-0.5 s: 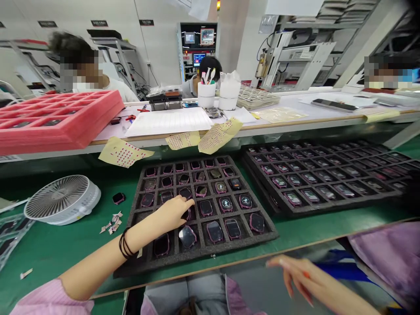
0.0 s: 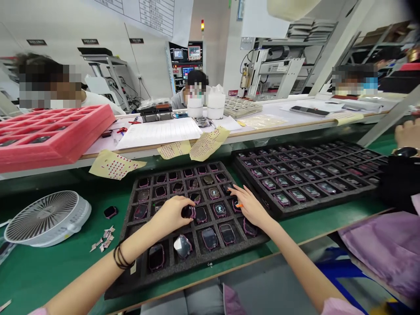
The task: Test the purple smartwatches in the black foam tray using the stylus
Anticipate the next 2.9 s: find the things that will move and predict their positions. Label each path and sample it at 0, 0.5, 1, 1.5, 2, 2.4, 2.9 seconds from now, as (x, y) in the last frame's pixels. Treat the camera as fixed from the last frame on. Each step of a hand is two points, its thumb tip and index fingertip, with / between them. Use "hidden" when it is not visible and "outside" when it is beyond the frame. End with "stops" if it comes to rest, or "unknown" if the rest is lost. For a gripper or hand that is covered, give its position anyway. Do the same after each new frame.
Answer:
orange stylus: (239, 206) (224, 195) (204, 180) (190, 185) (187, 196) (189, 191) (184, 200)
stack of purple smartwatches: (188, 212) (205, 215) (179, 198) (174, 197) stops
left hand: (190, 219)/(195, 207) (200, 221)/(205, 213) (178, 191)/(181, 190) (171, 192)/(177, 191) (174, 192)/(178, 193) (172, 191)/(178, 192) (170, 191)/(178, 193)
right hand: (244, 202)/(228, 195) (241, 196)/(233, 190) (195, 183)/(186, 178) (184, 194)/(176, 188) (183, 200)/(170, 193) (178, 199)/(172, 197) (177, 205)/(167, 193)

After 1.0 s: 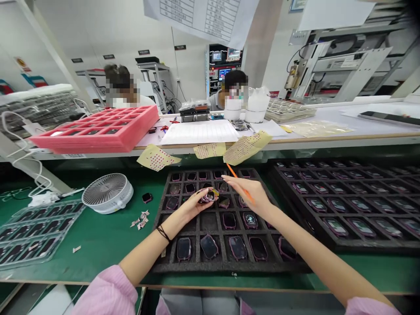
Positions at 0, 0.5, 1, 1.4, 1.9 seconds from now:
orange stylus: (240, 183) (223, 185) (219, 196) (222, 191) (215, 199)
right hand: (231, 184)/(221, 178) (216, 193)/(208, 186) (214, 198)/(204, 190) (210, 196)/(204, 194) (208, 203)/(200, 189)

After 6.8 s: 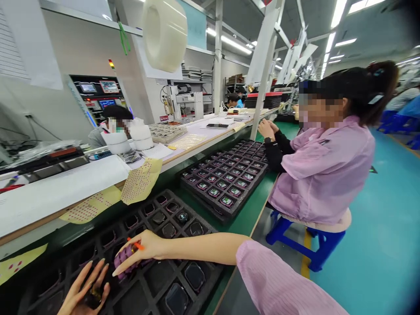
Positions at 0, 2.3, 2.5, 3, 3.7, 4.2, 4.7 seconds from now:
orange stylus: (135, 244) (133, 271) (117, 295) outside (153, 266) (168, 274) (197, 278)
stack of purple smartwatches: (126, 260) (125, 289) outside outside outside hidden hidden
right hand: (118, 279)/(118, 262) (115, 309)/(115, 288) outside outside (141, 291)/(131, 282) (159, 303)/(148, 287) (185, 301)/(176, 284)

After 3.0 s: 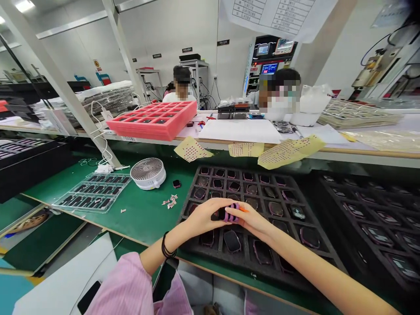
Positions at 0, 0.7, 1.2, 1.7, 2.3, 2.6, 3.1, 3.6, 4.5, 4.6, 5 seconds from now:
orange stylus: (240, 208) (263, 208) (275, 224) (305, 255) (330, 268) (337, 272) (382, 296) (305, 258) (292, 261) (289, 258) (319, 271)
purple smartwatch: (207, 237) (207, 237) (207, 235) (208, 237) (231, 240) (235, 241) (266, 254) (265, 233) (263, 233) (263, 232) (264, 228)
purple smartwatch: (232, 241) (232, 241) (232, 241) (232, 241) (236, 241) (238, 244) (268, 257) (264, 235) (262, 236) (262, 235) (264, 231)
left hand: (231, 225)/(235, 204) (228, 222)/(232, 203) (210, 232)/(216, 226) (207, 244)/(215, 236) (233, 251)/(236, 232) (238, 254)/(240, 238) (264, 261)/(267, 248) (272, 230)/(272, 226) (265, 226)/(269, 227) (262, 224)/(269, 226) (273, 225)/(275, 223)
right hand: (227, 210)/(221, 205) (250, 211)/(244, 202) (260, 229)/(255, 214) (283, 252)/(278, 236) (305, 262)/(300, 249) (310, 263)/(304, 251) (347, 278)/(339, 265) (278, 252)/(277, 236) (266, 247)/(275, 234) (262, 243)/(275, 232) (289, 255)/(299, 238)

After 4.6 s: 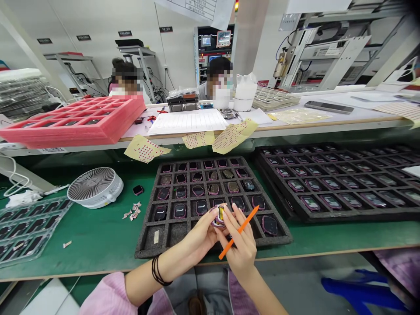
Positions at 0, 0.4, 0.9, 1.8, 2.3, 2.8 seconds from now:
orange stylus: (239, 232) (260, 233) (282, 234) (281, 227) (269, 233) (262, 234)
purple smartwatch: (220, 215) (222, 211) (231, 217) (247, 227) (245, 235) (242, 234)
purple smartwatch: (220, 219) (222, 214) (232, 219) (250, 229) (248, 235) (245, 235)
purple smartwatch: (226, 231) (226, 231) (235, 231) (252, 231) (253, 234) (249, 234)
purple smartwatch: (245, 229) (245, 229) (245, 229) (253, 234) (258, 232) (252, 232)
left hand: (218, 209)/(224, 209) (226, 206)/(230, 203) (231, 238)/(237, 231) (253, 241)/(253, 222) (256, 246)/(263, 225) (248, 244)/(257, 221)
right hand: (220, 226)/(224, 214) (240, 228)/(243, 212) (265, 228)/(264, 213) (263, 224)/(261, 210) (249, 229)/(241, 218) (237, 231)/(237, 220)

